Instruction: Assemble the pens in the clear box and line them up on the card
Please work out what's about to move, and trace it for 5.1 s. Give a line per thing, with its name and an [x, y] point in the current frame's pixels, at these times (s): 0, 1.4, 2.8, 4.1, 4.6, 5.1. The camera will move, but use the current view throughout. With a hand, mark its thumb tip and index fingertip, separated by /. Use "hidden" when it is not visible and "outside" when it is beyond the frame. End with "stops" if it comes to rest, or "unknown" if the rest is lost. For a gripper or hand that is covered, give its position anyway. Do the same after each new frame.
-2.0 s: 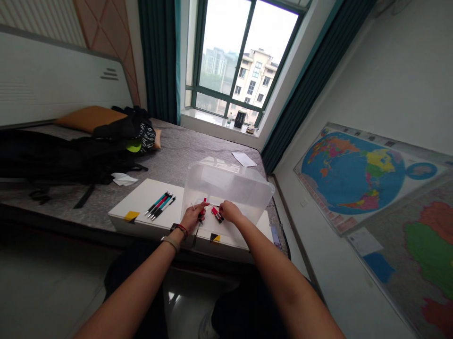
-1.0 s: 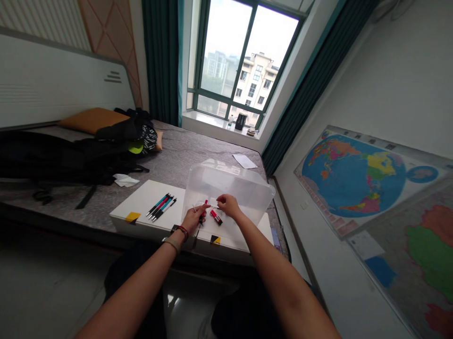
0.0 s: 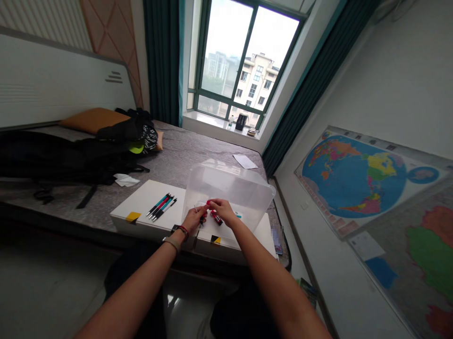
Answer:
red pen with black grip: [207, 205] [227, 215] hidden [224, 215] stops
left hand: [207, 207]/[211, 210] [223, 218]/[228, 217] [229, 227]/[245, 215] [229, 215]/[226, 216] stops
right hand: [210, 202]/[208, 201] [230, 215]/[227, 214] [231, 221]/[228, 220] [226, 220]/[225, 217] stops

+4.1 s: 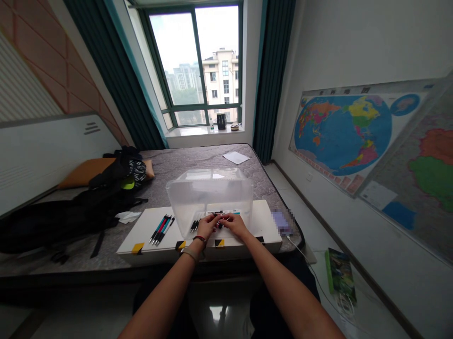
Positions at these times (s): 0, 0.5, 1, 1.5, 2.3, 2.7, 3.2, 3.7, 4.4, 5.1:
left hand: [221, 216]/[221, 217] [220, 218]/[220, 217] [220, 218]/[219, 217] [218, 219]/[218, 217] [216, 218]/[216, 216] [214, 217]/[215, 216] [213, 217]/[213, 214] stops

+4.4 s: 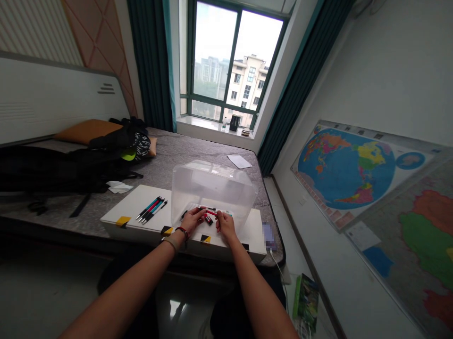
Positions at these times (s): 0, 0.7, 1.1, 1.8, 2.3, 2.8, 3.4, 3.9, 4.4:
red pen with black grip: [210, 212] [209, 213] [208, 213] [207, 211] [206, 214] [204, 211] [204, 212] [200, 211] [198, 209]
left hand: [206, 211]/[206, 208] [205, 210]/[205, 208] [205, 210]/[204, 207] [205, 211]/[204, 208] [209, 211]/[210, 210] [203, 206]/[206, 207] [204, 207]/[206, 206] [201, 206]/[204, 205] [197, 204]/[204, 206]
right hand: [220, 211]/[217, 219] [215, 215]/[215, 218] [216, 215]/[215, 218] [216, 215]/[217, 214] [211, 218]/[212, 217] [217, 215]/[216, 214] [216, 216]/[215, 213] [219, 215]/[220, 210] [221, 212]/[220, 209]

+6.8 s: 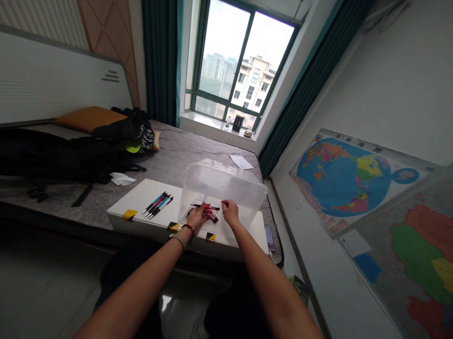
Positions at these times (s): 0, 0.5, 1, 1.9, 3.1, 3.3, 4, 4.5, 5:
red pen with black grip: [204, 207] [207, 208] [213, 209] stops
left hand: [205, 202]/[210, 205] [207, 203]/[211, 207] [210, 204]/[213, 208] [209, 205]/[213, 209] [209, 204]/[213, 209] [209, 205]/[213, 209] [209, 204]/[213, 209] [212, 206]/[213, 206] [213, 208]/[214, 207]
right hand: [223, 204]/[221, 203] [221, 213]/[221, 210] [223, 213]/[222, 212] [224, 209]/[220, 220] [222, 212]/[221, 218] [223, 211]/[221, 219] [223, 211]/[221, 218] [226, 213]/[222, 211] [222, 216]/[221, 208]

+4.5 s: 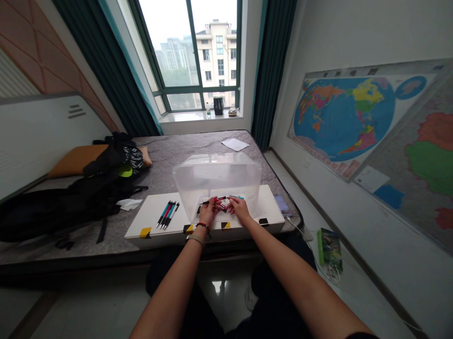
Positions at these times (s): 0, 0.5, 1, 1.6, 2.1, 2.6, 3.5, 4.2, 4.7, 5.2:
red pen with black grip: [218, 200] [216, 202] [222, 207] [163, 216] [177, 211] [177, 212] [175, 212] [174, 206] [174, 215] [174, 215]
left hand: [214, 198]/[217, 198] [215, 199]/[218, 198] [227, 217]/[229, 203] [165, 221]/[162, 214] [175, 215]/[176, 210] [178, 213]/[173, 216] [176, 213]/[172, 216] [176, 213]/[176, 207] [170, 210]/[164, 200] [216, 210]/[219, 202]
right hand: [230, 199]/[227, 199] [228, 203]/[226, 196] [231, 196]/[229, 198] [230, 199]/[228, 201] [230, 199]/[228, 201] [230, 199]/[228, 201] [230, 199]/[228, 202] [230, 198]/[229, 202] [230, 198]/[229, 201] [239, 191]/[231, 199]

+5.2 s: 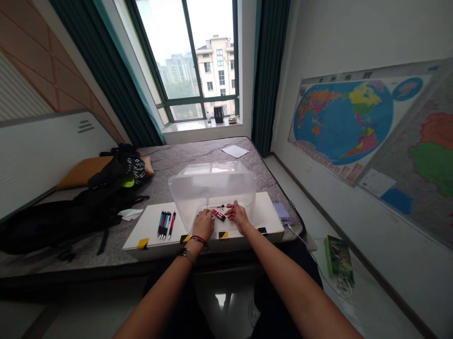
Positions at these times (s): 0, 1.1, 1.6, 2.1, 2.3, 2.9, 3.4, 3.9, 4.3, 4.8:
left hand: [213, 219]/[215, 211] [219, 214]/[222, 212] stops
right hand: [236, 200]/[228, 208] [229, 205]/[227, 206] [229, 204]/[227, 208] [232, 203]/[228, 210] [233, 202]/[228, 210] [225, 207]/[227, 213] [227, 206]/[227, 211] [222, 211]/[223, 215] stops

